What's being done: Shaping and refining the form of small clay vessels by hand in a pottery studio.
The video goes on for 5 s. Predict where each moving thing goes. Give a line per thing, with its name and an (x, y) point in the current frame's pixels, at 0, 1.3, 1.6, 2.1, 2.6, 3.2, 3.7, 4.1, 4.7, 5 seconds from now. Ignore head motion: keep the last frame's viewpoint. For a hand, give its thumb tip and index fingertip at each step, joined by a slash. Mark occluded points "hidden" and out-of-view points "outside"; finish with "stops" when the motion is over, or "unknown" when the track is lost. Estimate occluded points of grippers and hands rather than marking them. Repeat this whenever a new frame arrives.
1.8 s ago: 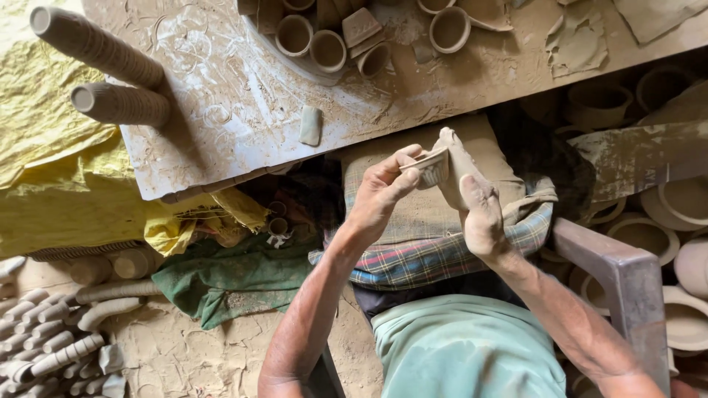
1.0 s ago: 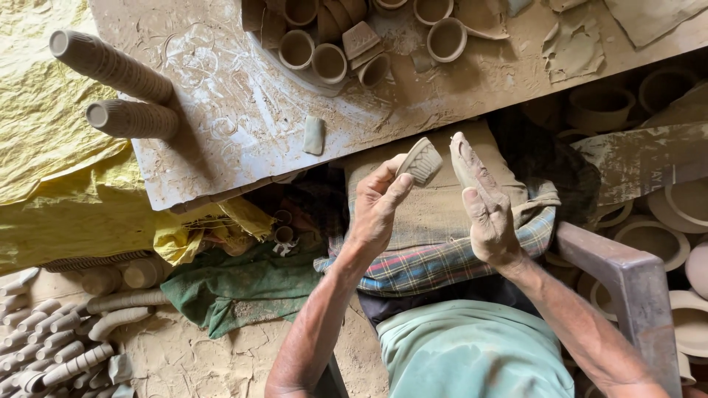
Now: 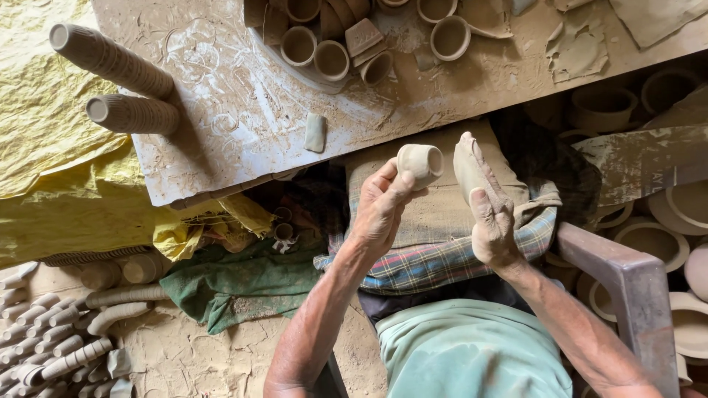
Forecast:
small ribbed clay cup: (419, 164) (402, 153) (398, 154) (419, 157) (411, 149) (419, 164) (406, 149) (383, 147) (382, 154) (381, 147)
flat clay-coated smoothing pad: (470, 170) (430, 168) (428, 169) (437, 140) (459, 164) (431, 143) (446, 161) (429, 161) (427, 163) (420, 145)
left hand: (413, 177)/(423, 160) (414, 179)/(417, 174) (410, 174)/(413, 165) (419, 177)/(423, 167) (405, 169)/(415, 157) (424, 189)/(426, 175) (404, 171)/(409, 157) (387, 164)/(392, 157) (388, 167)/(395, 161) (384, 162)/(391, 154)
right hand: (477, 191)/(470, 155) (426, 199)/(426, 145) (425, 194)/(424, 145) (436, 154)/(426, 115) (430, 190)/(429, 143) (443, 152)/(426, 116) (445, 183)/(443, 137) (401, 193)/(401, 146) (406, 182)/(404, 139) (405, 177)/(397, 128)

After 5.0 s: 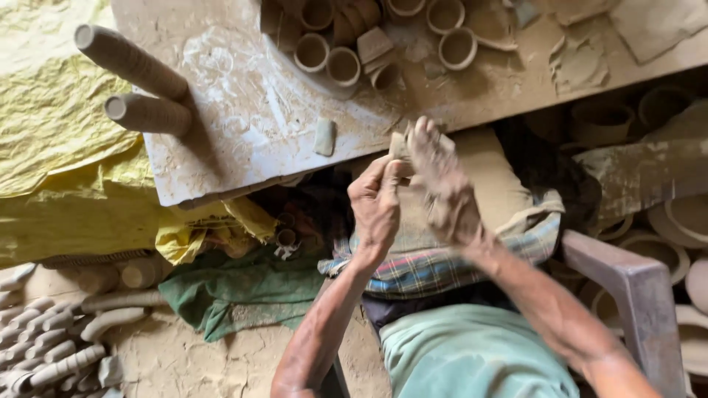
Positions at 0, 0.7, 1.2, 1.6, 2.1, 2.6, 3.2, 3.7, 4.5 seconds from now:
small ribbed clay cup: (400, 148) (410, 150) (423, 167) (392, 156) (418, 169) (427, 155) (425, 155) (414, 142) (429, 169)
flat clay-coated smoothing pad: (440, 146) (444, 156) (425, 144) (414, 152) (445, 149) (456, 158) (447, 164) (446, 159) (457, 157)
left hand: (403, 162)/(410, 155) (411, 168)/(415, 153) (415, 170)/(425, 171) (397, 161)/(405, 155) (395, 158)/(417, 163) (430, 182)/(435, 162) (430, 179)/(431, 163) (425, 173)/(437, 160) (409, 164)/(425, 163)
right hand: (425, 176)/(418, 129) (464, 144)/(429, 127) (418, 179)/(410, 141) (412, 176)/(409, 138) (474, 141)/(438, 129) (485, 150)/(444, 136) (458, 184)/(456, 129) (478, 140)/(434, 126) (491, 143)/(449, 130)

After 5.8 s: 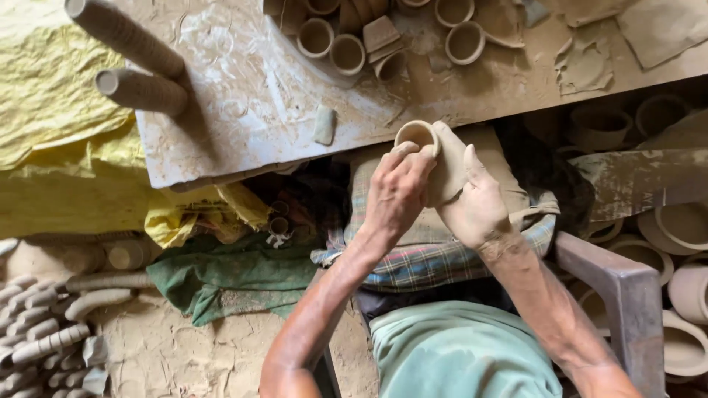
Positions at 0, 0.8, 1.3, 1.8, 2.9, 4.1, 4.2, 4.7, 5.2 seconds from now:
small ribbed clay cup: (417, 143) (428, 158) (421, 153) (424, 156) (399, 139) (427, 156) (439, 170) (452, 183) (422, 176)
flat clay-coated smoothing pad: (446, 164) (455, 156) (450, 159) (454, 161) (443, 155) (453, 165) (445, 151) (445, 157) (470, 157)
left hand: (429, 185)/(440, 158) (428, 182)/(434, 156) (420, 174)/(423, 154) (425, 177)/(427, 151) (407, 161)/(409, 149) (423, 182)/(431, 166) (427, 190)/(444, 172) (435, 193)/(454, 182) (400, 157)/(421, 161)
right hand: (478, 143)/(436, 130) (474, 150)/(441, 130) (465, 160)/(438, 139) (473, 155)/(441, 134) (420, 181)/(417, 139) (478, 154)/(446, 137) (479, 150)/(442, 139) (482, 145)/(443, 135) (506, 140)/(471, 124)

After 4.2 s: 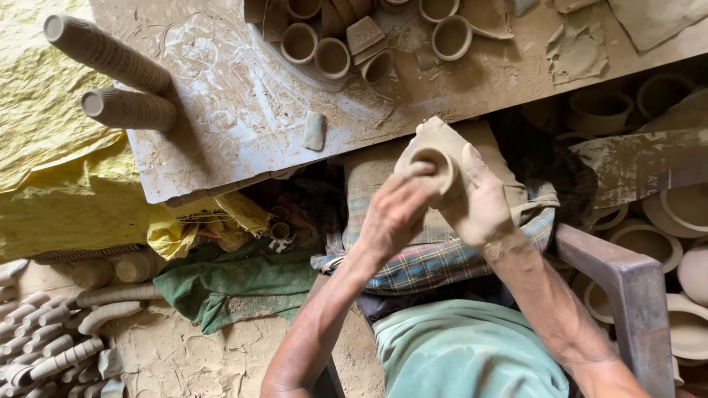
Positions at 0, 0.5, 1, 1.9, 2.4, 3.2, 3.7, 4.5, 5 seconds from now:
small ribbed clay cup: (433, 171) (447, 183) (416, 177) (437, 203) (422, 193) (452, 178) (435, 184) (314, 261) (300, 254)
flat clay-coated smoothing pad: (438, 150) (439, 157) (464, 155) (501, 170) (497, 172) (493, 179) (488, 189) (467, 196) (469, 195)
left hand: (421, 191)/(436, 174) (430, 193)/(448, 183) (393, 158)/(415, 161) (419, 209)/(440, 170) (396, 182)/(434, 175) (439, 197)/(446, 150) (414, 193)/(417, 166) (318, 264)/(316, 262) (308, 250)/(303, 247)
right hand: (473, 148)/(435, 138) (476, 143)/(436, 133) (501, 138)/(464, 121) (525, 177)/(513, 154) (511, 184)/(495, 171) (500, 190)/(489, 171) (505, 202)/(492, 184) (476, 199)/(470, 178) (475, 198)/(471, 178)

